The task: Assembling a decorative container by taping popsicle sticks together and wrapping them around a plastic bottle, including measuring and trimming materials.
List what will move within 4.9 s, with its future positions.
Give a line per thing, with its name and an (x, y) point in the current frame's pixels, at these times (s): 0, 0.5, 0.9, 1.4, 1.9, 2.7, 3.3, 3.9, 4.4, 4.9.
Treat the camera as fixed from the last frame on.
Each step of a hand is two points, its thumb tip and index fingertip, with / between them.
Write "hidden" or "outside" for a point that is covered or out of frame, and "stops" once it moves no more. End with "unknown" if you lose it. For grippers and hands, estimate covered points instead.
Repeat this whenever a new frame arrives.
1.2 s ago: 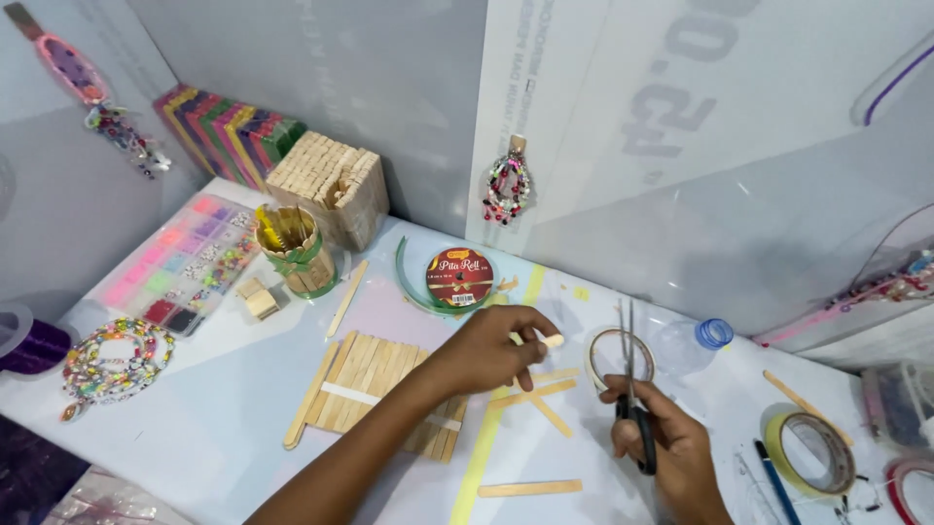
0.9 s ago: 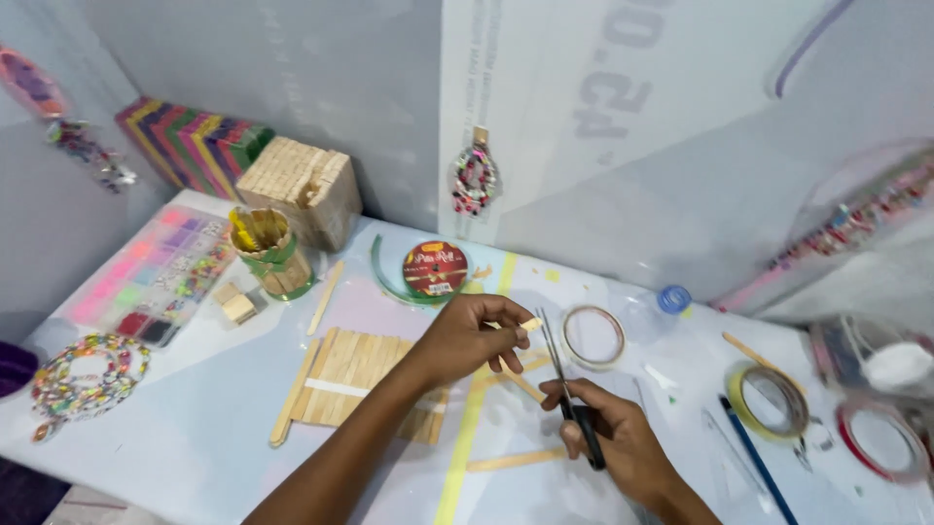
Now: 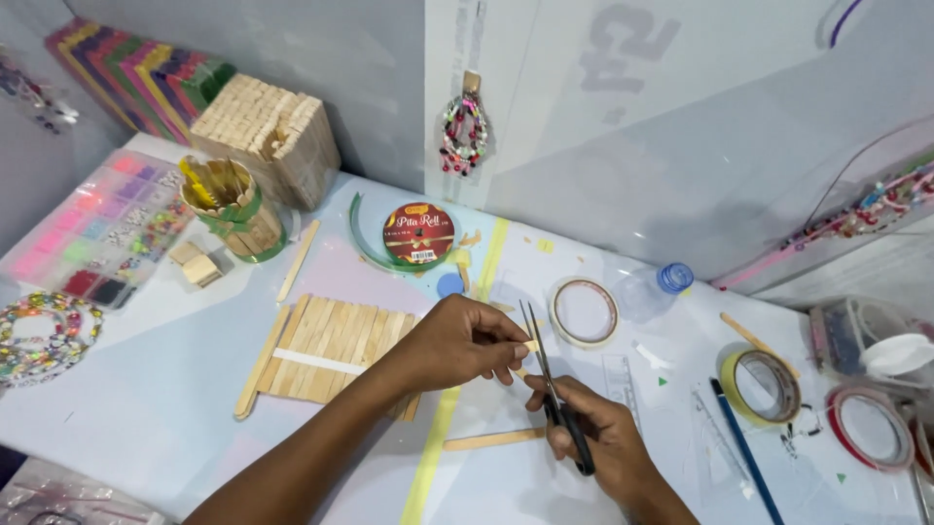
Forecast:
black-handled scissors: (550, 391) (551, 395) (552, 395) (550, 394) (550, 394) (632, 357) (615, 358) (611, 359) (605, 360) (583, 379)
wooden popsicle stick: (517, 349) (522, 355) (523, 358) (520, 357) (520, 357) (528, 376) (504, 392) stops
wooden popsicle stick: (515, 366) (515, 366) (515, 366) (515, 366) (515, 366) (515, 366) (515, 366) (529, 365) (510, 297) (520, 330)
left hand: (526, 352)/(529, 354) (527, 359)/(531, 362) (532, 362)/(533, 364) (530, 360)/(532, 364) (529, 360)/(531, 364) (527, 368)/(535, 360) (504, 340)/(508, 335) (512, 362)/(519, 355) (512, 295)/(520, 294) (507, 343)/(538, 336)
right hand: (550, 429)/(529, 377) (547, 428)/(529, 375) (547, 429)/(528, 376) (540, 429)/(527, 376) (539, 431)/(527, 378) (621, 378)/(611, 345) (604, 382)/(596, 349) (599, 384)/(591, 350) (596, 386)/(586, 350) (580, 410)/(561, 365)

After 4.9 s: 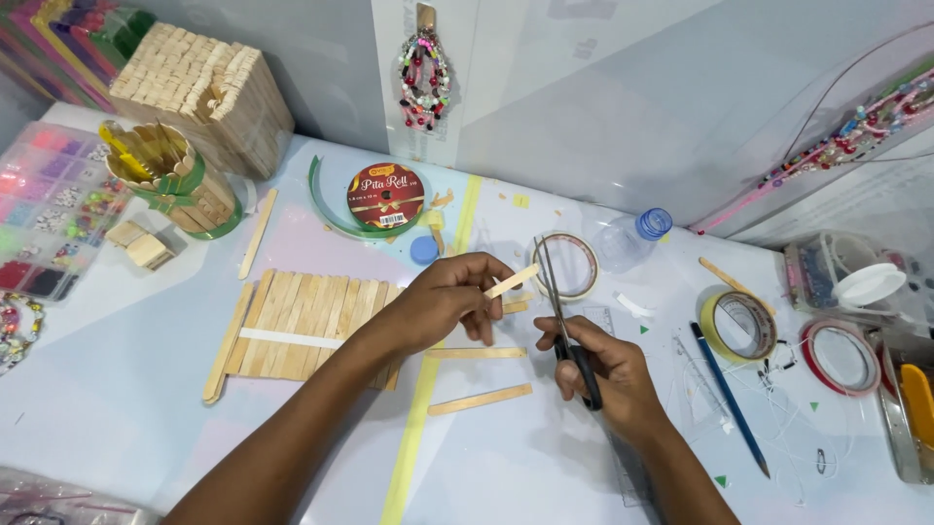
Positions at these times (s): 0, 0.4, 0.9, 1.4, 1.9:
black-handled scissors: (563, 332) (556, 340) (549, 348) stops
wooden popsicle stick: (498, 289) (506, 291) (515, 307) stops
left hand: (484, 303)/(515, 292) (511, 285)/(518, 313) (522, 305)/(524, 326) stops
right hand: (561, 364)/(541, 320) (554, 372)/(532, 327) (549, 379)/(525, 334) (545, 376)/(524, 330) (538, 380)/(524, 333)

